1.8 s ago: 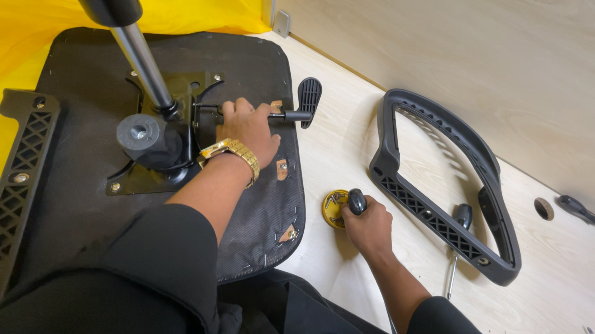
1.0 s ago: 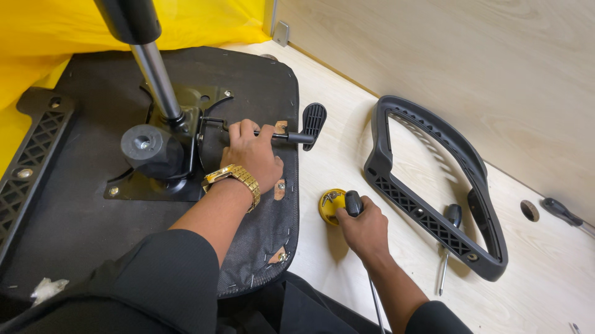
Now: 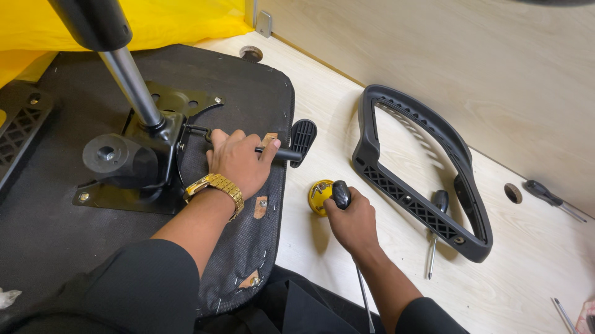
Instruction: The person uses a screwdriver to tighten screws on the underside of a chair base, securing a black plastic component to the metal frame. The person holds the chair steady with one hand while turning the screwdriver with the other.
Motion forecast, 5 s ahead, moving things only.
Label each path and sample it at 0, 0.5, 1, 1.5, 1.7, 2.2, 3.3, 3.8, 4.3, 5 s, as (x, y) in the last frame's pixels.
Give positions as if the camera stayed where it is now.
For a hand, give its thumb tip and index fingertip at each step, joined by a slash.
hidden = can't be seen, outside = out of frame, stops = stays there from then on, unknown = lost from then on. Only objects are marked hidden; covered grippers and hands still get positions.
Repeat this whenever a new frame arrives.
black office chair seat with gas lift: (153, 162) (158, 160) (161, 159) (155, 156) (150, 151) (130, 155) (152, 154) (143, 159) stops
long black-handled screwdriver: (345, 207) (340, 207) (339, 183) (327, 170) (321, 167) (297, 165) (293, 167) (276, 186) (278, 194) (315, 173)
left hand: (279, 145)/(261, 154) (281, 156)/(265, 160) (280, 168)/(263, 167) (269, 171)/(246, 148) (255, 151)/(213, 146) (228, 150)/(236, 148) (223, 171)/(215, 164) (198, 186)/(189, 192) (198, 190)/(179, 195) (200, 185)/(187, 185)
right hand: (328, 203)/(335, 198) (323, 202)/(331, 195) (321, 174)/(321, 166) (308, 164)/(307, 166) (302, 159)/(301, 163) (279, 161)/(283, 166) (281, 179)/(284, 186) (269, 206)/(268, 211) (271, 213)/(276, 218) (297, 173)/(297, 179)

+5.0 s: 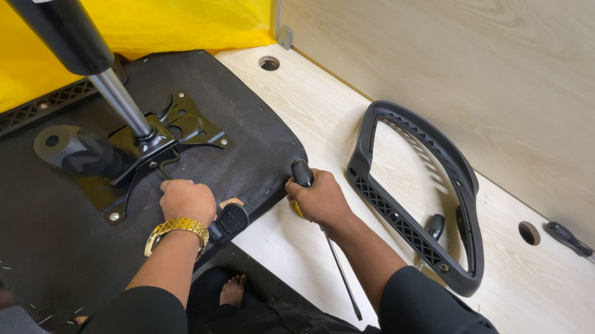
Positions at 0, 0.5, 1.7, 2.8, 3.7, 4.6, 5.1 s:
long black-handled screwdriver: (308, 188) (290, 191) (254, 189) (256, 187) (251, 187) (257, 184) (258, 185)
left hand: (195, 190)/(184, 189) (197, 185)/(193, 174) (213, 186)/(164, 147) (238, 206)/(238, 202) (238, 202)/(236, 197) (244, 205)/(239, 200) (238, 201)/(242, 200)
right hand: (289, 187)/(289, 193) (271, 194)/(273, 197) (233, 199)/(248, 201) (236, 197)/(254, 200) (246, 205)/(249, 191) (242, 198)/(260, 198) (248, 200)/(259, 197)

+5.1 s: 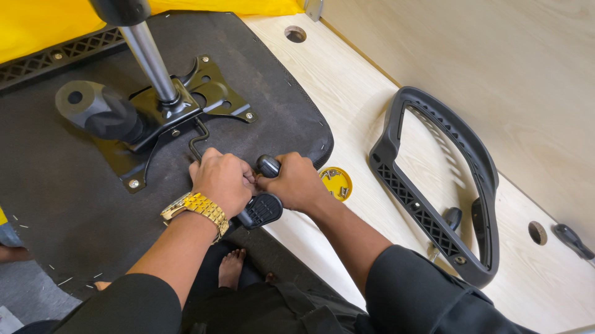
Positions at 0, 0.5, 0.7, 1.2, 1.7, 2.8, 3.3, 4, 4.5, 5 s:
long black-handled screwdriver: (271, 169) (273, 169) (274, 169) (277, 169) (278, 169) (342, 138) (348, 125) (331, 133) (330, 127) (313, 132)
left hand: (249, 184)/(253, 183) (252, 186)/(253, 181) (252, 189)/(254, 182) (251, 184)/(257, 180) (255, 187)/(257, 181) (229, 144)/(242, 139) (223, 128)/(233, 148) (260, 181)/(258, 176) stops
right hand: (261, 183)/(270, 181) (260, 183)/(272, 187) (257, 183)/(270, 186) (262, 183)/(275, 187) (261, 182)/(274, 189) (344, 109)/(352, 101) (366, 91)/(371, 84) (323, 110)/(361, 91) (317, 102)/(363, 77) (318, 117)/(340, 80)

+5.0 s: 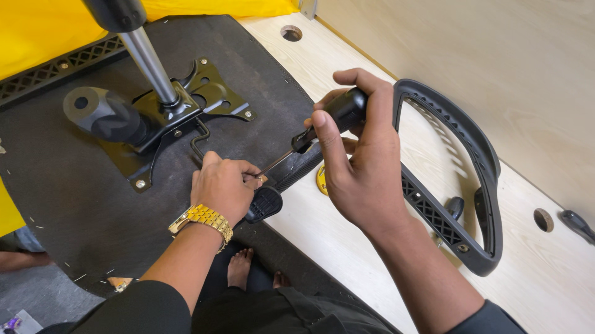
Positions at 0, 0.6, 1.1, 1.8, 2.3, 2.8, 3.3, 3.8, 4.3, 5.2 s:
long black-handled screwdriver: (314, 130) (320, 131) (323, 132) (321, 133) (320, 132) (320, 132) (320, 135) (311, 137) (282, 131) (276, 119)
right hand: (318, 115)/(339, 76) (317, 113)/(347, 79) (326, 109)/(358, 78) (321, 109)/(353, 75) (319, 111)/(348, 75) (320, 115)/(346, 81) (324, 116)/(350, 83) (308, 113)/(333, 79) (260, 131)/(262, 83) (272, 119)/(259, 59)

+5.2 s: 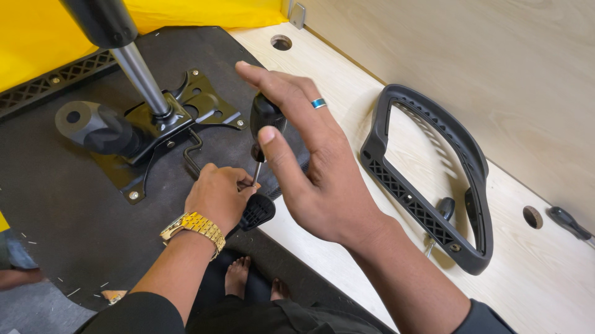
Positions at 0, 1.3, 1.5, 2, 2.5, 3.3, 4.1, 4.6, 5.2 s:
long black-handled screwdriver: (263, 133) (246, 149) (251, 123) (253, 144) (262, 139) (255, 154) (264, 147) (258, 142) (262, 146)
left hand: (257, 188)/(253, 186) (242, 185)/(247, 168) (243, 193)/(247, 184) (248, 191)/(252, 191) (251, 193)/(260, 186) (248, 194)/(251, 188) (249, 196)/(254, 187) (251, 192)/(258, 187) (250, 194)/(259, 186)
right hand: (260, 132)/(245, 76) (229, 162)/(211, 123) (246, 129)/(226, 92) (236, 150)/(215, 107) (237, 143)/(228, 103) (231, 161)/(226, 125) (265, 142)/(247, 96) (251, 138)/(237, 92) (266, 138)/(250, 85)

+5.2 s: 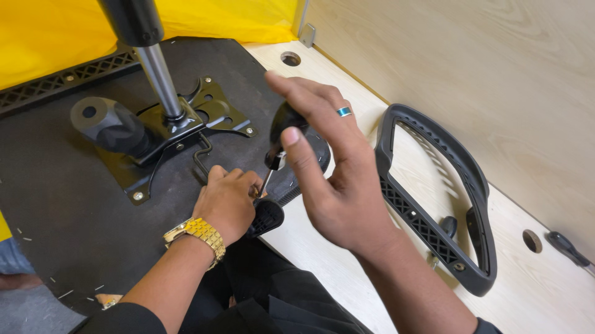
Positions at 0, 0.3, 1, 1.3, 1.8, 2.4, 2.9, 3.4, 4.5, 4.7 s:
left hand: (250, 198)/(259, 190) (258, 201)/(260, 193) (269, 192)/(262, 194) (270, 188)/(266, 186) (268, 189)/(265, 189) stops
right hand: (285, 136)/(274, 82) (278, 132)/(274, 86) (265, 138)/(252, 98) (271, 126)/(258, 81) (269, 135)/(266, 93) (281, 123)/(271, 71) (293, 126)/(287, 76) (274, 131)/(274, 89) (282, 131)/(269, 89) (277, 138)/(268, 94)

